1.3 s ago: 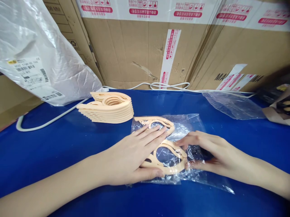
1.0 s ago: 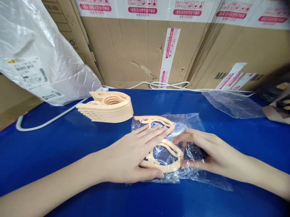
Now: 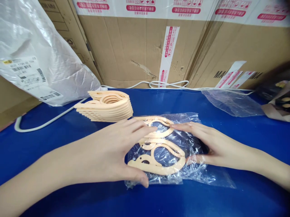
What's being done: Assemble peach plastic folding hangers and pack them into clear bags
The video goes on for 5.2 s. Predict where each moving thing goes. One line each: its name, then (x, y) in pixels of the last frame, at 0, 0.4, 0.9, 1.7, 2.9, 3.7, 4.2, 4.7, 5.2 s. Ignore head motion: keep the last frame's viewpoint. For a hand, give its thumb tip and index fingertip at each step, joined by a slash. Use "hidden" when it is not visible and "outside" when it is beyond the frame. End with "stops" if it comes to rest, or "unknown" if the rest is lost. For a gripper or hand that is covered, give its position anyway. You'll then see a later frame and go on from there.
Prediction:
left hand: (150, 185)/(158, 135) (135, 185)/(149, 139) (150, 187)/(150, 140) (148, 181)/(151, 134) (154, 186)/(154, 135) (157, 165)/(152, 121) (148, 139)/(149, 121) (151, 150)/(151, 123) (150, 147)/(151, 121)

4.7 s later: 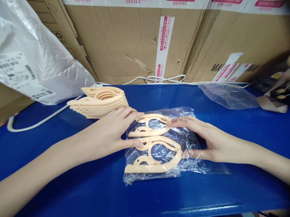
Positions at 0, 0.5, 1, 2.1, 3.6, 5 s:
peach folding hanger: (100, 95) (100, 95) (100, 95) (171, 136) (172, 135) (222, 118)
left hand: (147, 144)/(147, 118) (145, 141)/(147, 116) (108, 95)/(105, 72) (169, 160)/(166, 109) (162, 153)/(165, 116) (127, 125)/(126, 128)
right hand: (184, 158)/(167, 127) (184, 158)/(167, 125) (185, 132)/(177, 112) (195, 136)/(188, 113) (190, 131)/(180, 118) (222, 123)/(209, 103)

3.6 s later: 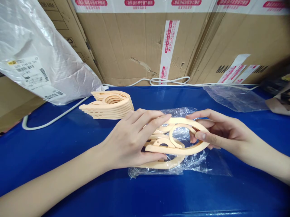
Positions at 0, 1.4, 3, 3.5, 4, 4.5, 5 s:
peach folding hanger: (178, 136) (229, 121) (158, 123) stops
left hand: (168, 155)/(171, 118) (133, 126)/(131, 128) (130, 131)/(127, 137) (129, 130)/(129, 135) unknown
right hand: (196, 133)/(186, 120) (228, 126)/(215, 105) (177, 131)/(171, 111) (173, 129)/(167, 108) (174, 129)/(167, 109) (193, 123)/(185, 116) (202, 116)/(193, 111)

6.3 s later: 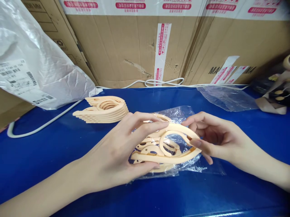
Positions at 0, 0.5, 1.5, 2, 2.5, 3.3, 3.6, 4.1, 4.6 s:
clear plastic bag: (176, 143) (176, 143) (175, 144) (173, 139) (172, 139) (173, 140) (172, 141) (172, 142) (171, 138)
peach folding hanger: (167, 143) (166, 144) (216, 111) (212, 133) (182, 144) (165, 148) (159, 151) (157, 151) (155, 152)
left hand: (155, 157)/(167, 126) (159, 156)/(166, 126) (147, 164)/(157, 118) (144, 167)/(156, 124) (147, 167)/(154, 122) (131, 161)/(150, 126) (132, 158)/(147, 125) (131, 163)/(149, 125) (121, 161)/(109, 154)
right hand: (188, 141)/(181, 127) (188, 139)/(182, 127) (215, 125)/(213, 90) (218, 145)/(203, 114) (197, 160)/(176, 126) (196, 154)/(177, 126) (185, 159)/(172, 134) (183, 152)/(171, 133) (183, 155)/(172, 137)

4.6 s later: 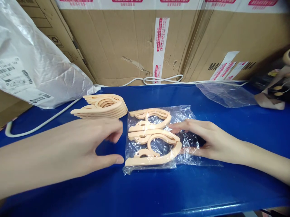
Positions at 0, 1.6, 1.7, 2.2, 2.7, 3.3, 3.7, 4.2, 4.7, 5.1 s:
peach folding hanger: (100, 102) (100, 102) (101, 102) (102, 97) (176, 146) (174, 141) (214, 105) (185, 124) (204, 118) (199, 120)
left hand: (120, 158)/(108, 152) (95, 108)/(96, 80) (94, 112)/(96, 88) (100, 104)/(96, 81) (168, 169)/(170, 117) (170, 164)/(165, 110) (146, 131)/(150, 111) (150, 135)/(152, 112) (150, 134)/(151, 114) (149, 132)/(150, 114)
right hand: (181, 151)/(171, 133) (194, 125)/(179, 122) (197, 121)/(183, 120) (200, 115)/(186, 113) (184, 175)/(177, 135) (183, 163)/(179, 116) (216, 116)/(214, 75) (192, 139)/(184, 97) (205, 130)/(193, 92) (202, 134)/(190, 96)

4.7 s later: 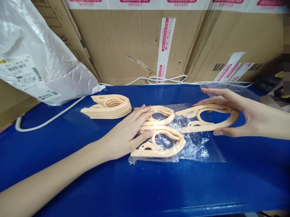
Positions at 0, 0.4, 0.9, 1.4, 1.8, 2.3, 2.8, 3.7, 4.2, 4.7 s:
clear plastic bag: (175, 134) (175, 133) (169, 133) (174, 132) (174, 132) (173, 133) (177, 133) (168, 118) (165, 117) (161, 117)
peach folding hanger: (156, 115) (156, 115) (156, 115) (156, 115) (156, 115) (156, 115) (156, 115) (156, 115) (156, 115) (158, 106)
peach folding hanger: (208, 118) (203, 119) (179, 124) (178, 127) (167, 124) (159, 127) (159, 128) (157, 120) (157, 120) (159, 117)
left hand: (154, 133)/(156, 113) (153, 130)/(155, 113) (154, 133)/(158, 112) (161, 134)/(172, 121) (160, 129)/(167, 109) (161, 138)/(164, 112) (171, 144)/(175, 120) (216, 144)/(237, 144) (212, 142)/(212, 137) (184, 136)/(183, 143)
right hand: (209, 130)/(199, 92) (206, 134)/(196, 96) (188, 141)/(181, 103) (194, 142)/(179, 112) (192, 132)/(183, 103) (181, 130)/(175, 112) (188, 111)/(189, 96) (187, 97)/(175, 86) (177, 103)/(171, 91) (168, 101)/(169, 105)

